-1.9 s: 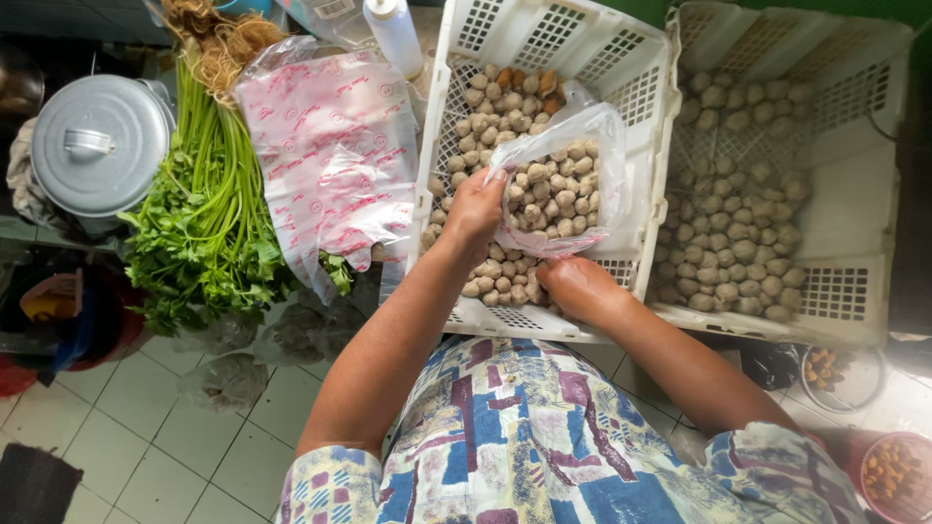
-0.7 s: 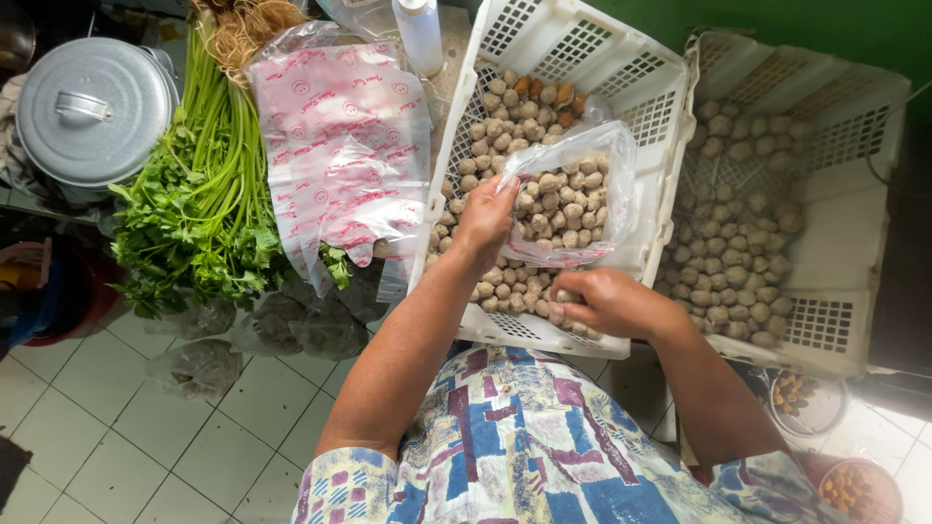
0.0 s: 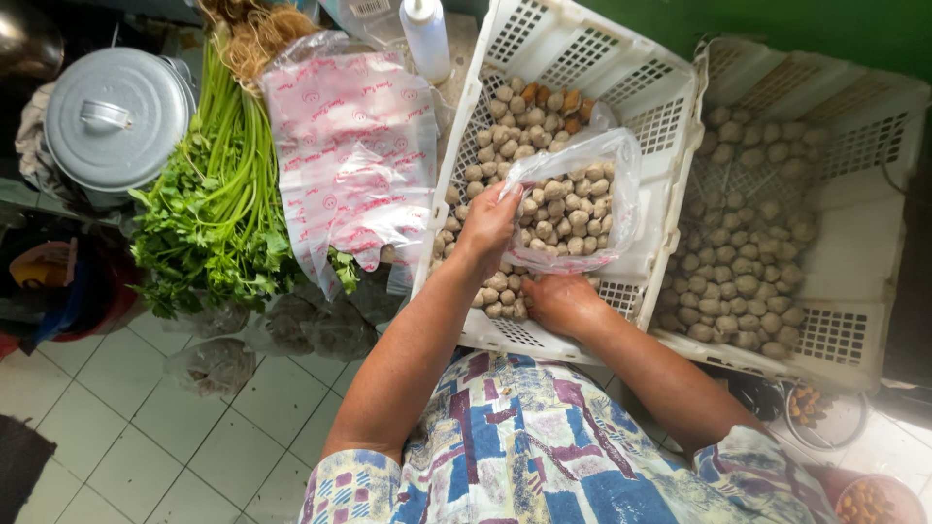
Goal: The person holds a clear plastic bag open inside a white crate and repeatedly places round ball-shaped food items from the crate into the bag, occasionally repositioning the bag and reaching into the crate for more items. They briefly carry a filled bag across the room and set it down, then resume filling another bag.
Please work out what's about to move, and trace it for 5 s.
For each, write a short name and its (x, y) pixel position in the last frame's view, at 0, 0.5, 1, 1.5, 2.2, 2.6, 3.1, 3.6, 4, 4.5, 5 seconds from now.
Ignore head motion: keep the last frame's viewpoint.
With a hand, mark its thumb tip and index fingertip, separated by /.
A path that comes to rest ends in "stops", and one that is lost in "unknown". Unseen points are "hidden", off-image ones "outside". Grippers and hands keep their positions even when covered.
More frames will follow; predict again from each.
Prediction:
left hand: (520, 187)/(534, 185) (522, 189)/(536, 188) (521, 214)/(522, 197) (513, 218)/(523, 207) (509, 217)/(521, 206) (517, 215)/(529, 204) (519, 217)/(532, 209) (513, 214)/(527, 205) stops
right hand: (534, 302)/(530, 290) (550, 317)/(557, 307) (565, 319)/(558, 298) (568, 280)/(551, 261) (538, 294)/(532, 287) (538, 298)/(532, 287) (541, 296)/(530, 282) (556, 326)/(544, 307) (576, 284)/(573, 271) (587, 315)/(576, 301) (562, 321)/(560, 306)

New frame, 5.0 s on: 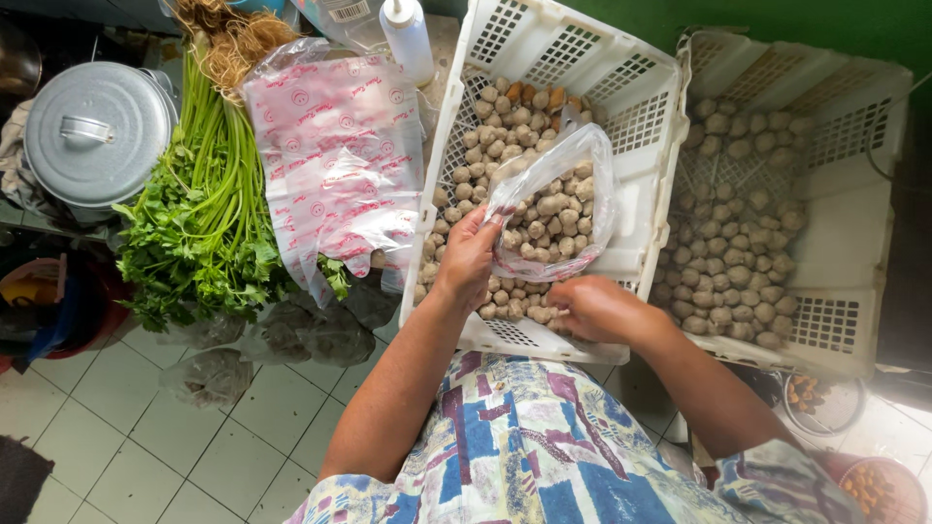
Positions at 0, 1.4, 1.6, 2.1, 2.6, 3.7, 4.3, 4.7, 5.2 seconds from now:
right hand: (556, 320)/(553, 305) (529, 334)/(516, 329) (534, 332)/(522, 321) (498, 310)/(487, 298) (538, 304)/(525, 287) (545, 270)/(544, 261) (545, 321)/(534, 312) (536, 302)/(532, 293) (500, 323)/(493, 311)

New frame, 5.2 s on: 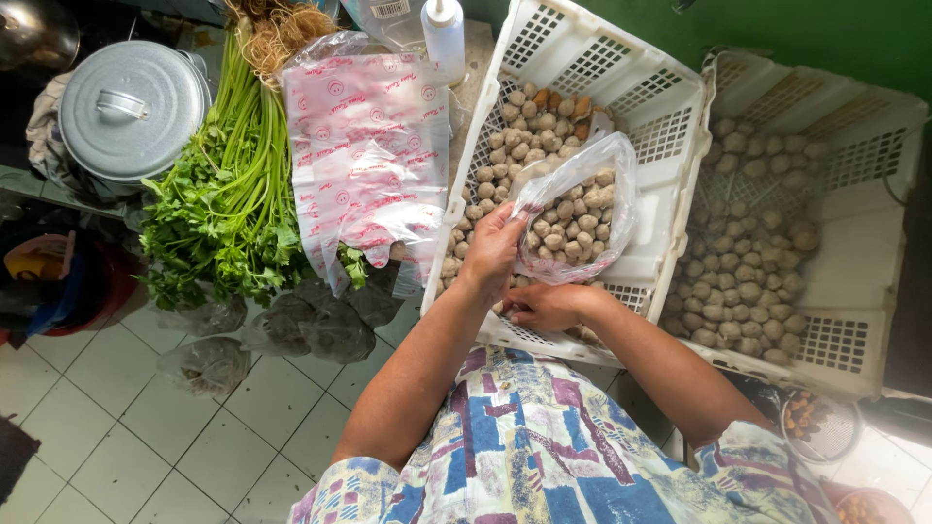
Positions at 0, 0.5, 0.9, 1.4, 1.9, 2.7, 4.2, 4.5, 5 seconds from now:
left hand: (527, 213)/(541, 203) (529, 215)/(545, 207) (521, 211)/(533, 205) (510, 206)/(520, 199) (528, 204)/(523, 190) (533, 188)/(540, 179) stops
right hand: (512, 323)/(505, 312) (585, 263)/(573, 236) (533, 316)/(521, 308) (542, 318)/(541, 318) (575, 255)/(568, 253) (530, 319)/(524, 304) (586, 241)/(580, 225) (527, 310)/(520, 295) (534, 301)/(526, 296)

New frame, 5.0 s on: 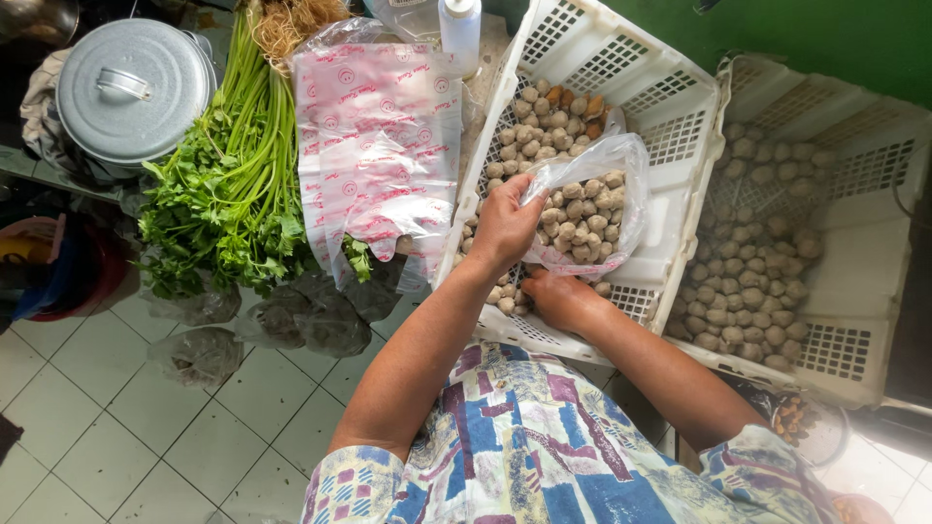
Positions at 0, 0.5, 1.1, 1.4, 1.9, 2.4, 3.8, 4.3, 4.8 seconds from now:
clear plastic bag of meatballs: (585, 208) (580, 205) (572, 209) (577, 205) (588, 217) (603, 205) (638, 186) (613, 237) (521, 428)
left hand: (546, 192)/(548, 183) (542, 194)/(544, 193) (539, 196)/(536, 188) (549, 194)/(539, 176) (557, 196)/(558, 181) (572, 151)/(577, 169) (646, 82)/(651, 107) (827, 255)/(809, 246) outside/(577, 429)
right hand: (538, 300)/(531, 295) (575, 288)/(564, 277) (524, 305)/(521, 304) (525, 297)/(523, 291) (604, 224)/(628, 193) (668, 199)/(663, 184) (736, 142)/(722, 143) (632, 281)/(624, 255) outside

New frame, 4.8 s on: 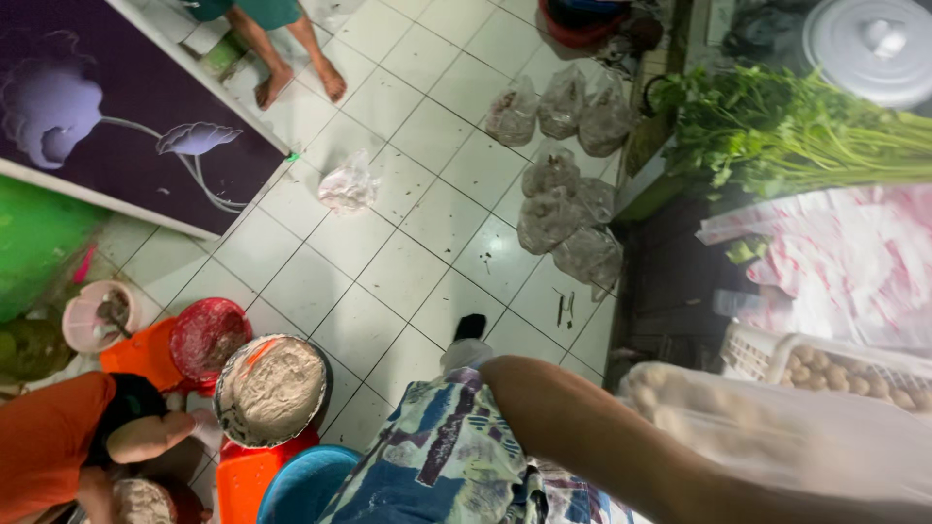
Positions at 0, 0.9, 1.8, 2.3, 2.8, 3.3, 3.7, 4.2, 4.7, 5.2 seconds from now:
clear plastic bag of meatballs: (735, 422) (434, 257) (363, 244) (313, 216) stops
empty plastic bag with pink print: hidden hidden hidden hidden hidden hidden hidden outside (850, 274) outside
left hand: outside (453, 226)/(463, 226) (345, 193)/(321, 188) (319, 197)/(317, 191) (332, 220)/(330, 227) (378, 231)/(373, 236) (593, 199)/(598, 199) (831, 393)/(865, 399) (876, 255)/(913, 225) (851, 350)/(859, 354)
right hand: (711, 453)/(748, 419) (517, 271)/(529, 253) (489, 271)/(494, 263) (465, 285)/(473, 280) (473, 297)/(481, 291) (516, 342)/(524, 341) (604, 369)/(618, 364) (759, 458)/(782, 474) (722, 445)/(748, 449) (794, 431)/(870, 449)

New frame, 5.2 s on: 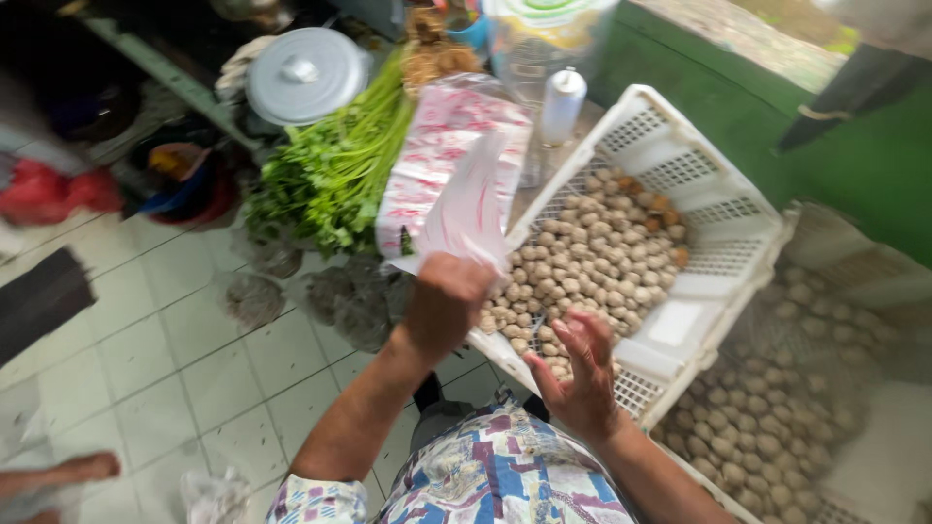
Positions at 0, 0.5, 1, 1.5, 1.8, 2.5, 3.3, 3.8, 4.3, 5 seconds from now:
empty plastic bag with pink print: (463, 215) (377, 346) (260, 425) (284, 394) (207, 417) (336, 326) (410, 375) (601, 412) (580, 378) (525, 340)
left hand: (481, 283)/(486, 280) (428, 429)/(377, 378) (358, 422)/(306, 406) (315, 498)/(301, 495) outside/(97, 521) (285, 421)/(302, 411) (465, 390)/(468, 393) (512, 358)/(537, 326) (521, 361)/(560, 332) (454, 365)/(471, 358)
right hand: (531, 353)/(554, 322) (422, 364)/(424, 349) (332, 434)/(309, 444) (322, 338)/(279, 321) (294, 273)/(284, 279) (399, 259)/(407, 239) (494, 372)/(490, 356) (736, 432)/(726, 428) (650, 351)/(661, 358) (568, 317)/(573, 322)

